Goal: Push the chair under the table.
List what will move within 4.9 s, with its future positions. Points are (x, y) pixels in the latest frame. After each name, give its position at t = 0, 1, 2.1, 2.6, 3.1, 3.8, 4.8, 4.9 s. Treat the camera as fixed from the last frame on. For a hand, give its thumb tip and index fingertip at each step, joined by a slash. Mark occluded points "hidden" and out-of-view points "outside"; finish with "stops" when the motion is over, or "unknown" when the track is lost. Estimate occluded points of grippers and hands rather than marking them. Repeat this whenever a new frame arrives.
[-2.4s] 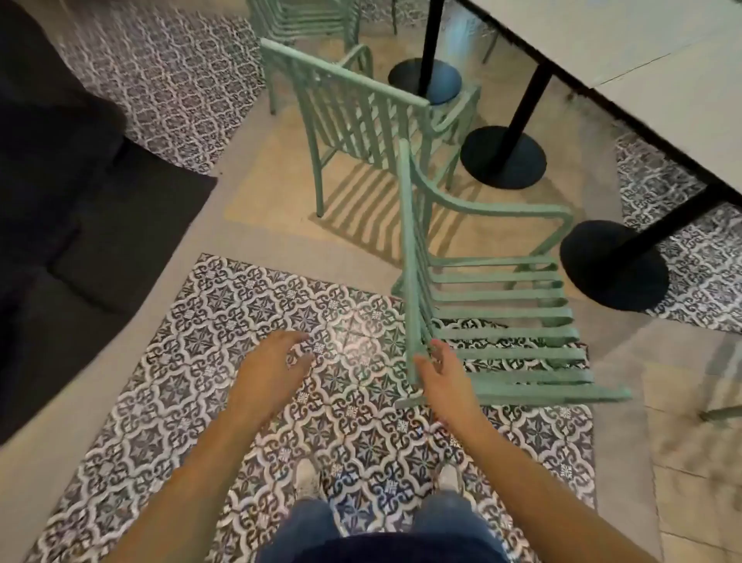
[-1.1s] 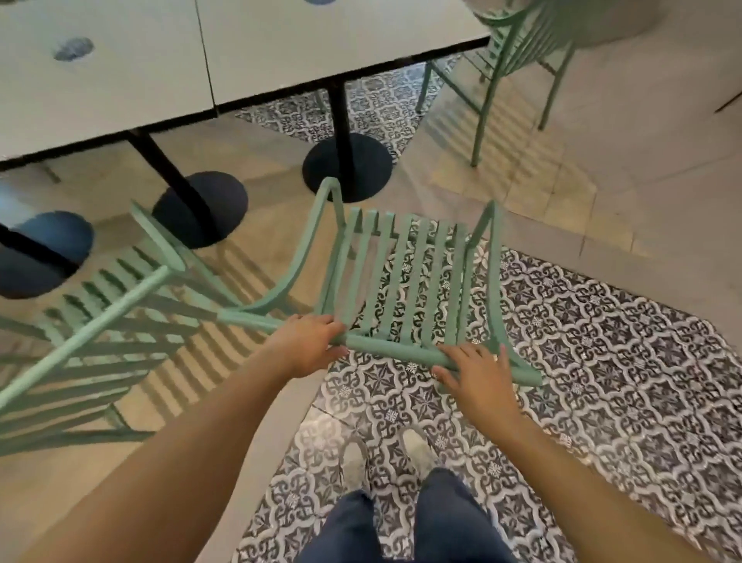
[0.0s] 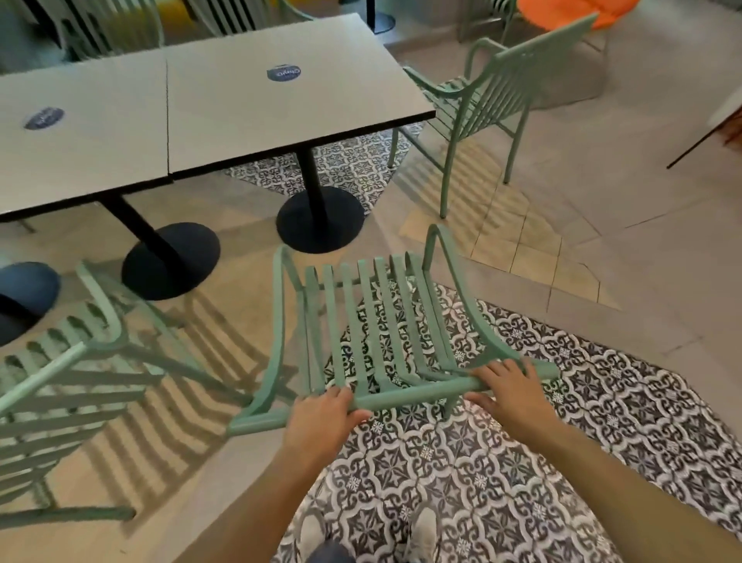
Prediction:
green slatted armchair: (371, 337) (377, 319) (358, 292) (344, 260) (329, 244) (322, 232) (321, 220) (321, 220)
left hand: (374, 407)/(352, 402) (297, 399)/(271, 423) (315, 323)/(314, 323) (297, 267)/(296, 266) (278, 234)/(275, 241) (275, 213)/(273, 215) (150, 303)/(153, 306) (110, 339)/(110, 344)
right hand: (463, 393)/(463, 376) (534, 315)/(563, 330) (461, 280)/(469, 279) (430, 223)/(435, 224) (405, 201)/(411, 201) (392, 181)/(399, 182) (273, 261)/(274, 258) (252, 275)/(251, 269)

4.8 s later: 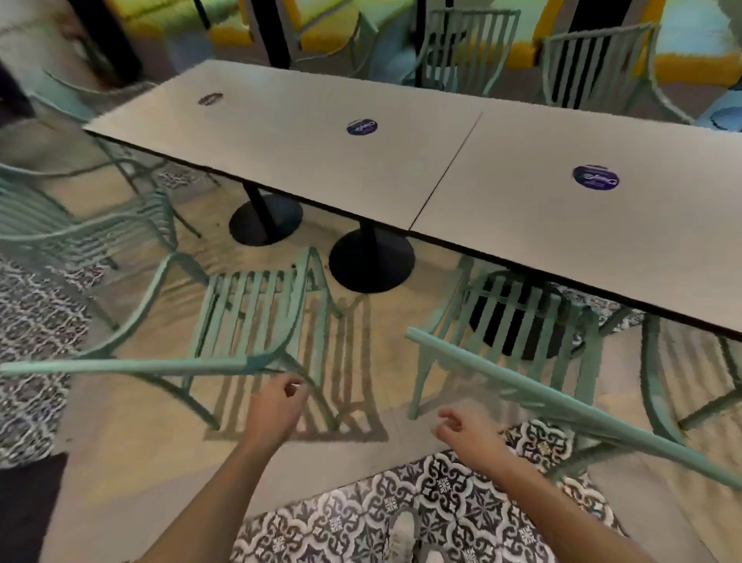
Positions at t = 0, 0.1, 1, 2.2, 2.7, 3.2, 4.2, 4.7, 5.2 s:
green slatted armchair: (238, 325) (238, 325) (248, 320) (203, 321) (190, 306) (149, 296) (164, 302) (165, 299) (174, 292)
left hand: (305, 384)/(306, 383) (257, 397)/(257, 393) (65, 380)/(71, 361) (74, 352)/(85, 345) (81, 330)/(103, 327) (69, 279)/(65, 277) (68, 294)/(79, 304) (89, 302)/(84, 306) (98, 300)/(101, 304)
right hand: (432, 425)/(437, 412) (401, 426)/(407, 407) (163, 367)/(174, 341) (117, 364)/(151, 371) (120, 352)/(147, 366) (167, 348)/(204, 359) (165, 361)/(186, 374) (176, 357)/(199, 372) (180, 353)/(192, 359)

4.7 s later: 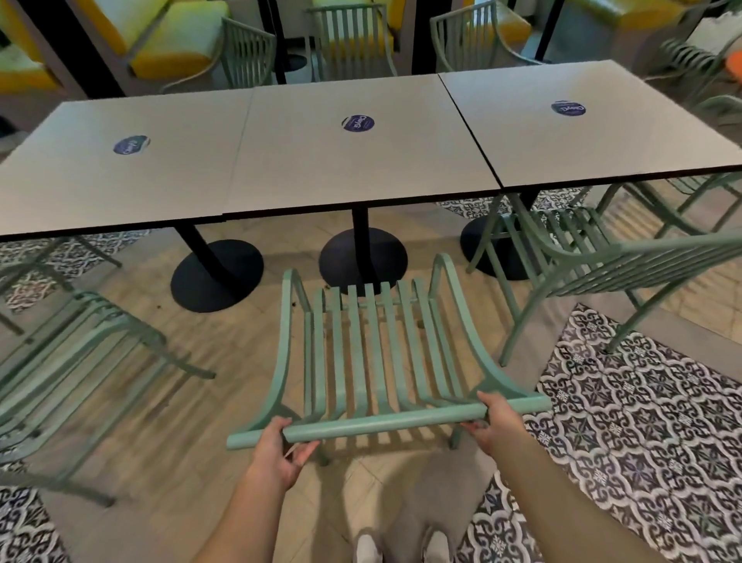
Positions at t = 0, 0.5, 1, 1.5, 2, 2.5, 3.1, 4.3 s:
green slatted armchair: (371, 360) (374, 350) (372, 331) (368, 310) (370, 293) (364, 286) (366, 277) (366, 277)
green slatted armchair: (64, 371) (64, 371) (64, 371) (64, 371) (64, 371) (64, 371) (64, 371) outside
left hand: (298, 418)/(300, 426) (304, 409)/(309, 412) (302, 374)/(302, 377) (303, 334)/(303, 336) (310, 301)/(312, 307) (299, 274)/(306, 294) (169, 365)/(192, 378) outside
right hand: (473, 393)/(485, 398) (474, 386)/(481, 386) (462, 352)/(476, 357) (452, 317)/(466, 322) (449, 284)/(459, 290) (436, 262)/(438, 272) (382, 339)/(383, 351) outside

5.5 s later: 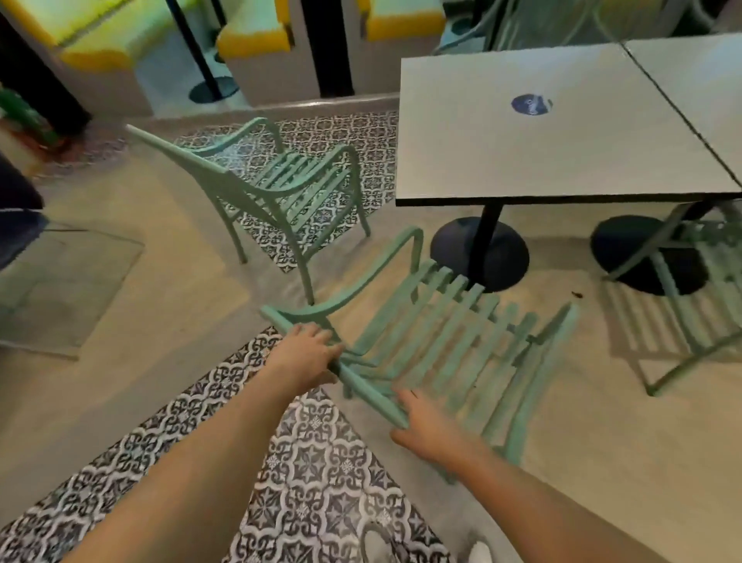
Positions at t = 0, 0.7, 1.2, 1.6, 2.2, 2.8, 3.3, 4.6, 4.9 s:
green slatted armchair: (435, 346) (444, 355) (474, 358) (511, 354) (516, 355) (526, 358) (536, 363) (514, 291) (511, 292)
left hand: (337, 374)/(346, 340) (356, 392)/(353, 375) (461, 432)/(449, 411) (556, 435)/(534, 412) (438, 361)/(402, 361) (481, 406)/(483, 412) (527, 416)/(533, 422) (489, 288)/(483, 295) (485, 277)/(482, 289)
right hand: (391, 427)/(393, 385) (429, 442)/(436, 433) (552, 476)/(559, 461) (664, 472)/(668, 457) outside outside outside (728, 296)/(729, 302) (734, 271)/(727, 288)

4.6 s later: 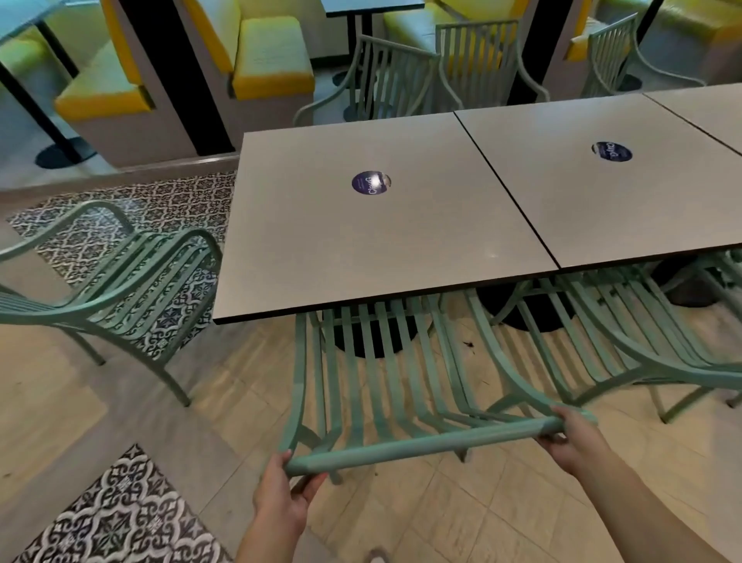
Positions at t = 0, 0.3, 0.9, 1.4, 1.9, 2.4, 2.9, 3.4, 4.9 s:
green slatted armchair: (388, 374) (385, 368) (391, 353) stops
green slatted armchair: (122, 290) (122, 290) (122, 290) (122, 290) (122, 290) (108, 279) (132, 278) (141, 296) (151, 316)
left hand: (296, 450)/(296, 453) (295, 432)/(300, 438) (273, 468)/(290, 479) (178, 506)/(181, 506) outside outside outside outside outside
right hand: (546, 408)/(548, 412) (546, 379)/(549, 389) (562, 400)/(547, 402) (288, 491)/(290, 480) outside/(6, 440) outside outside outside outside

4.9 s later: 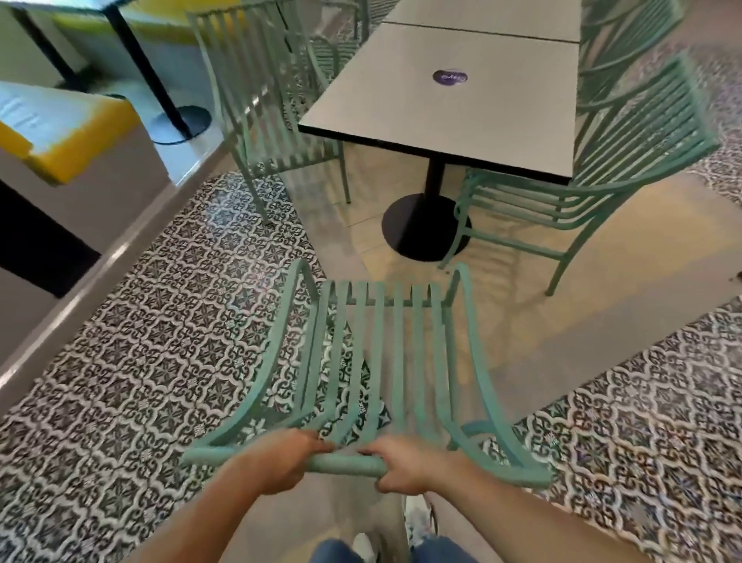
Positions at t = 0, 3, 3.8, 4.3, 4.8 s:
green slatted armchair: (373, 366) (388, 271) stops
left hand: (302, 456)/(337, 440) (300, 243)/(301, 248) (303, 242)/(302, 245) (293, 243)/(292, 248) (293, 242)/(291, 247)
right hand: (380, 479)/(355, 454) (467, 291)/(471, 290) (467, 287)/(473, 286) (455, 287)/(463, 285) (456, 289)/(463, 289)

